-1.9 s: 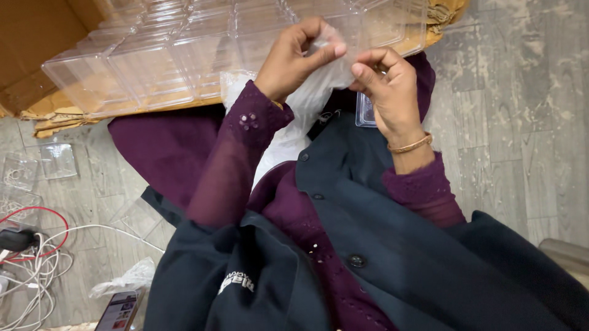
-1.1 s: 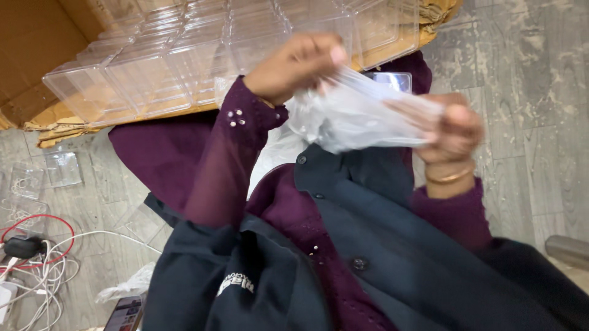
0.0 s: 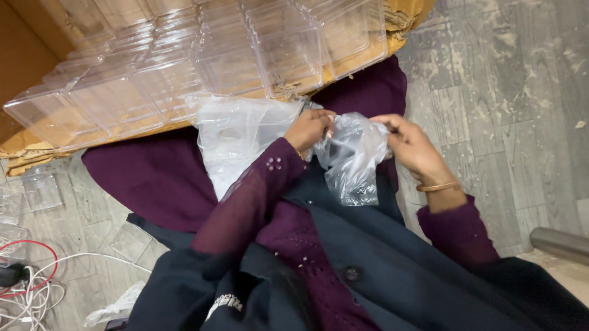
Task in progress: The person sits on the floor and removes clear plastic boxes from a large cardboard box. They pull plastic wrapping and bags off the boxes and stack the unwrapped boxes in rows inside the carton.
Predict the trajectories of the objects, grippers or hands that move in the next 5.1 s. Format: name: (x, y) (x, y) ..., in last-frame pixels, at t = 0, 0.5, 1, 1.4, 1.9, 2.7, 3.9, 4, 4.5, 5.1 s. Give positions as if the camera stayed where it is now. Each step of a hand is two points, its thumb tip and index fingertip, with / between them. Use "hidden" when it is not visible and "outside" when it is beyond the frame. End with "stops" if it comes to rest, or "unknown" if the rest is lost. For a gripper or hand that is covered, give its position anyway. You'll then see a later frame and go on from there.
clear plastic bag: (354, 158) (378, 157) (397, 134) (445, 59) hidden hidden hidden hidden hidden hidden
clear plastic box: (357, 143) (378, 136) (395, 143) (445, 60) hidden hidden hidden hidden hidden hidden
clear plastic bag: hidden hidden hidden (356, 118) (352, 104) (344, 108) (361, 126) (355, 133) (465, 15) hidden
clear plastic box: hidden hidden hidden hidden hidden hidden (369, 135) (364, 137) (468, 15) hidden
left hand: (332, 118)/(339, 116) (352, 113)/(360, 113) (389, 69)/(391, 61) (374, 77)/(383, 70) (350, 39)/(363, 40) (317, 72)/(329, 85) (381, 30)/(374, 26) (375, 27)/(364, 23) (236, 71)/(234, 71) (236, 123)/(237, 119)
right hand: (381, 133)/(372, 120) (404, 126)/(403, 111) (420, 104)/(406, 109) (472, 69)/(467, 68) (352, 81)/(364, 46) (380, 80)/(373, 98) (409, 75)/(381, 64) (398, 83)/(380, 76) (492, 20)/(489, 11) (282, 99)/(269, 93)

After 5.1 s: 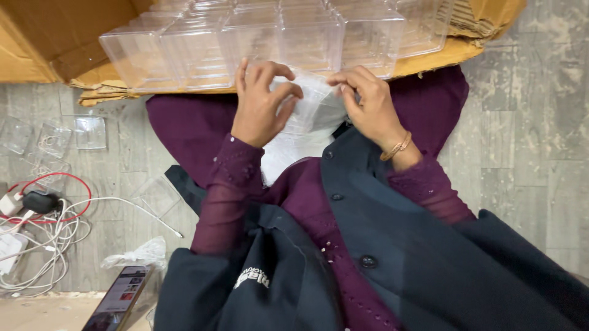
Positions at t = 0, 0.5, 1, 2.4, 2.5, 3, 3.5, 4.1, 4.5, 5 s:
clear plastic bag: (313, 103) (324, 93) (338, 81) (379, 61) (394, 53) (344, 67) (418, 87) hidden hidden hidden
clear plastic box: hidden hidden hidden (386, 33) (398, 27) (341, 48) (425, 100) hidden hidden hidden
left hand: (292, 100)/(295, 95) (318, 73)/(315, 34) (345, 35)/(341, 31) (352, 30)/(353, 10) (353, 25)/(350, 12) (301, 12)/(297, 15) (342, 5)/(336, 4) outside/(324, 11) (315, 0)/(326, 5) (321, 35)/(325, 11)
right hand: (342, 85)/(331, 77) (345, 64)/(348, 61) (366, 46)/(368, 45) (431, 44)/(422, 26) (441, 35)/(435, 22) (368, 23)/(362, 21) (457, 57)/(439, 46) (573, 6)/outside (333, 50)/(341, 17) (348, 50)/(348, 45)

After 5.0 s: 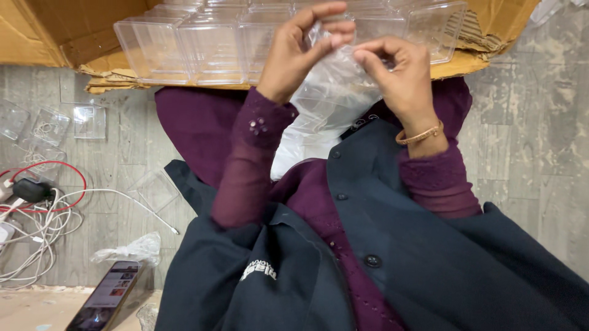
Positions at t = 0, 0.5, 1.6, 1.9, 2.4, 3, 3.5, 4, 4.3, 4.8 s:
clear plastic bag: (339, 74) (334, 89) (376, 51) (371, 112) (513, 96) hidden hidden hidden hidden hidden
clear plastic box: hidden hidden (380, 42) (383, 103) (508, 96) hidden hidden hidden hidden hidden
clear plastic bag: hidden hidden hidden hidden (329, 108) (326, 101) (325, 101) (318, 90) (313, 92) (295, 82)
left hand: (337, 38)/(342, 15) (305, 54)/(313, 69) (350, 12)/(350, 7) (396, 22)/(389, 21) (341, 52)/(332, 50) (315, 72)/(316, 63) (307, 110)/(310, 110) (319, 77)/(319, 52) (309, 66)/(311, 52) (259, 51)/(260, 61)
right hand: (360, 54)/(360, 50) (366, 67)/(360, 82) (419, 22)/(410, 23) (431, 70)/(382, 52) (546, 85)/(534, 83) (466, 36)/(467, 32) (333, 98)/(334, 82) (337, 64)/(335, 61) (322, 48)/(322, 45) (331, 39)/(338, 68)

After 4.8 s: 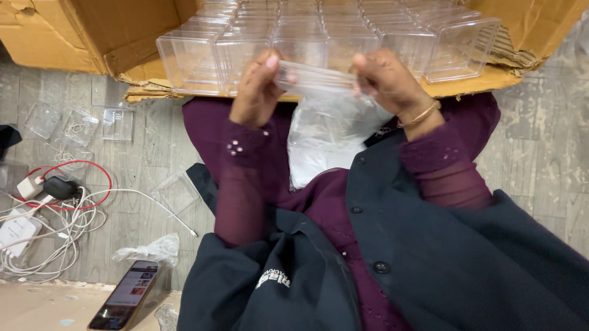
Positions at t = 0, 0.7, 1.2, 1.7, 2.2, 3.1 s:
clear plastic bag: (322, 97) (346, 74) (378, 75) (509, 102) hidden hidden
clear plastic box: hidden (348, 52) (389, 80) (524, 106) hidden hidden
left hand: (290, 67)/(290, 76) (309, 41)/(316, 31) (365, 3)/(358, 8) (361, 80)/(355, 74) (336, 91)/(335, 86) (342, 98)/(345, 72)
right hand: (360, 57)/(364, 84) (385, 37)/(379, 27) (426, 27)/(396, 28) (565, 88)/(547, 84) outside/(580, 44) (360, 91)/(360, 92)

